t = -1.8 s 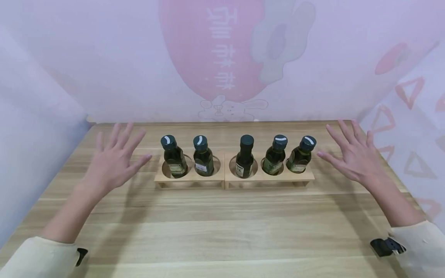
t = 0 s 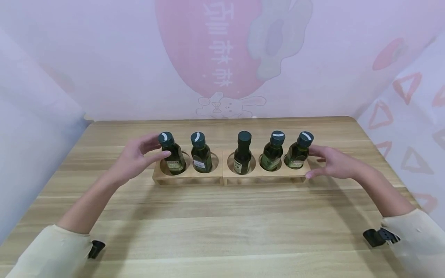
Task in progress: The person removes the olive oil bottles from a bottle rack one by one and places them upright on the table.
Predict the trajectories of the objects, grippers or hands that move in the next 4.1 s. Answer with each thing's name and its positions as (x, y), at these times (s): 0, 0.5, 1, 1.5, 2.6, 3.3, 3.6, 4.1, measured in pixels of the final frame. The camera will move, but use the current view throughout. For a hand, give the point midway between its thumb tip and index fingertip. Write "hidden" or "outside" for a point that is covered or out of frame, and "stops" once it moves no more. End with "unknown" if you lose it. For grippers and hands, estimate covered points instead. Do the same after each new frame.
small green olive oil bottle with white-marked cap: (172, 154) (172, 153) (172, 153) (173, 154) (171, 146) (167, 137) (167, 130) (167, 125)
left hand: (164, 147) (166, 146) (167, 145) (167, 145) (164, 137) (161, 125) (160, 118) (160, 112)

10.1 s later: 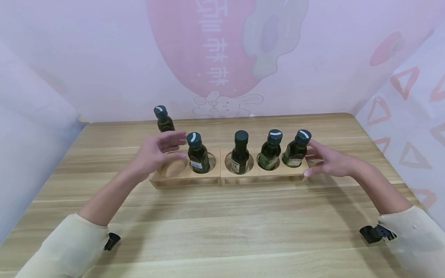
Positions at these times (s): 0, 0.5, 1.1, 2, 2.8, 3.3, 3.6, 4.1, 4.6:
left hand: (179, 145) (190, 149) (192, 150) (193, 153) (194, 153) (194, 152) (193, 150) (193, 148) (192, 143)

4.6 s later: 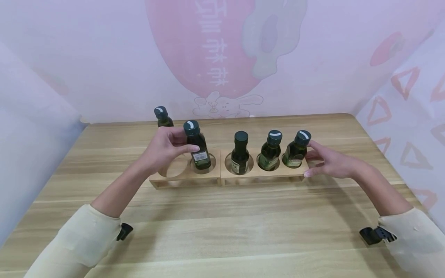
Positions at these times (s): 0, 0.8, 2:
small green olive oil bottle with white-marked cap and white label: (197, 145) (196, 133) (196, 123)
left hand: (192, 144) (192, 131) (191, 117)

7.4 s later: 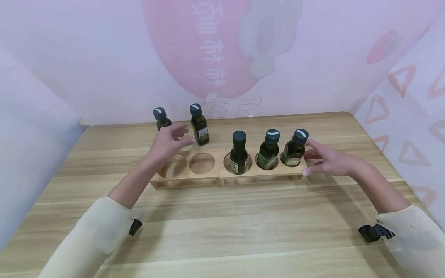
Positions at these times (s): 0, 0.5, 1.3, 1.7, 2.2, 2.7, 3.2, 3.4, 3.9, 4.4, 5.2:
small dark olive oil bottle with plain cap: (238, 153) (238, 153) (238, 153) (238, 153) (239, 153) (239, 153) (239, 152) (239, 152) (241, 153) (242, 150) (240, 140)
left hand: (184, 132) (203, 141) (225, 146) (231, 147) (234, 150) (235, 148) (236, 147) (236, 148) (238, 147) (239, 144) (237, 131)

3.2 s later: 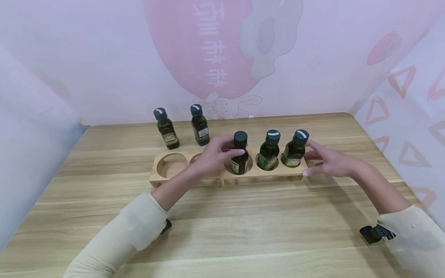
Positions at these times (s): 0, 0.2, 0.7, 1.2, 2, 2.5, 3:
small dark olive oil bottle with plain cap: (240, 153) (240, 153) (241, 153) (242, 151) (241, 140) (237, 130) (234, 124)
left hand: (237, 148) (237, 148) (238, 147) (239, 144) (237, 131) (234, 122) (232, 116)

